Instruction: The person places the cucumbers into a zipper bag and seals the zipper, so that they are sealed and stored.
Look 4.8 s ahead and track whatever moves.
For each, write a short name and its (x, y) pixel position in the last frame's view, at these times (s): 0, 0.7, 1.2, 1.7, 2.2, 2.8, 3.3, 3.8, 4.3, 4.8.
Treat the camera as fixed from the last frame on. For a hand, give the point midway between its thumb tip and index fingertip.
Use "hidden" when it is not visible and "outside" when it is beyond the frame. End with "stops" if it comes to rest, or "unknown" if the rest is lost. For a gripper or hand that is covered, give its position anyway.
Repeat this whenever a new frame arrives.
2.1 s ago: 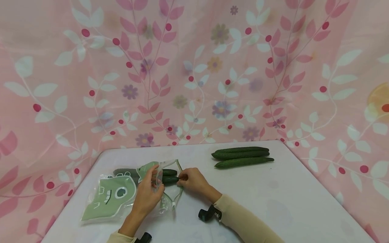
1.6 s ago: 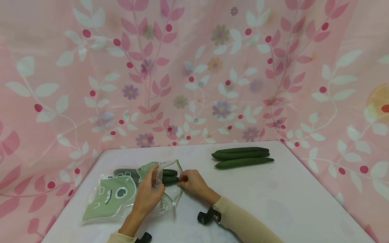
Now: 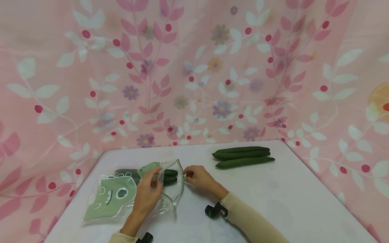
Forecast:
green cucumber: (245, 162) (245, 162) (245, 162) (245, 162) (244, 162) (243, 163) (242, 165) (240, 160) (229, 158) (219, 161)
right hand: (182, 178) (225, 161) (248, 156) (254, 157) (257, 160) (257, 163) (256, 166) (254, 163) (245, 161) (236, 162)

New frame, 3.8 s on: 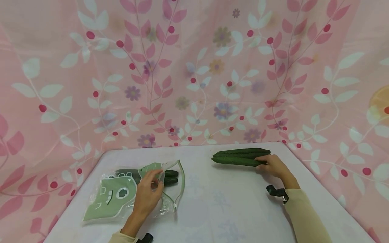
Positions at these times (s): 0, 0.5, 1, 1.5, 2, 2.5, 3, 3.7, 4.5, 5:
green cucumber: (241, 161) (231, 159) (221, 161) (209, 167) (193, 174) (184, 175) (174, 179) (167, 181) (166, 189) (165, 188)
right hand: (255, 164) (246, 162) (236, 164) (224, 169) (211, 175) (201, 177) (191, 180) (180, 183) (180, 190) (185, 189)

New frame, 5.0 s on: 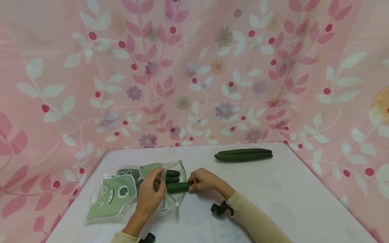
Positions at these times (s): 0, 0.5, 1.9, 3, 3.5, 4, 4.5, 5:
green cucumber: (167, 188) (166, 184) (154, 185) (155, 188) stops
right hand: (186, 189) (179, 184) (163, 187) (177, 188) (184, 180) (220, 162) (246, 147) (257, 153)

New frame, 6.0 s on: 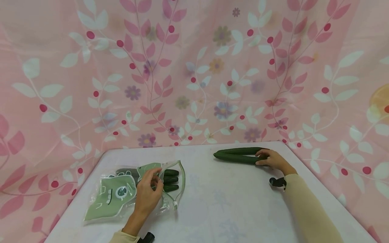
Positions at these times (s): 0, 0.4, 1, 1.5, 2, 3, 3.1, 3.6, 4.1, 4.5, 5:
green cucumber: (241, 159) (241, 160) (237, 156) (229, 157) (221, 161) (199, 170) (197, 171) (188, 176) (182, 181) (176, 186) (172, 190)
right hand: (255, 161) (254, 161) (251, 158) (244, 159) (236, 162) (218, 171) (216, 171) (204, 176) (198, 180) (193, 184) (187, 187)

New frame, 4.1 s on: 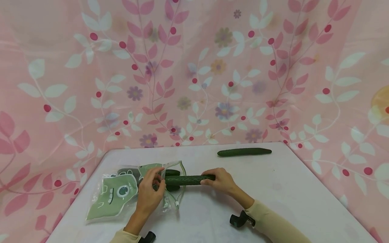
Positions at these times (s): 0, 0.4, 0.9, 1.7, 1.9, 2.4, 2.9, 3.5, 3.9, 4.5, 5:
green cucumber: (183, 180) (177, 185) (173, 189) (171, 195) (172, 195) (178, 194) (175, 193) (168, 192) (164, 192) (162, 192) (166, 193)
right hand: (199, 180) (194, 184) (188, 187) (181, 192) (183, 195) (193, 195) (190, 191) (175, 191) (169, 193) (167, 193) (177, 196)

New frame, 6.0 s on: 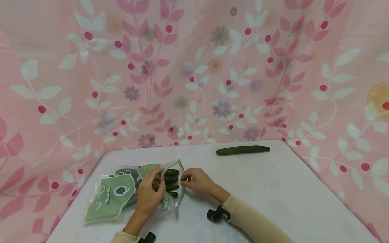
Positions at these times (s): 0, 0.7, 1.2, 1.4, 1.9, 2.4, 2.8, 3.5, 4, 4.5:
green cucumber: (243, 150) (243, 150) (242, 150) (242, 152) (244, 156) (248, 151) (248, 152) (244, 151) (228, 153) (215, 161)
right hand: (179, 185) (237, 145) (256, 149) (258, 150) (261, 155) (263, 159) (261, 159) (258, 159) (245, 158) (233, 162)

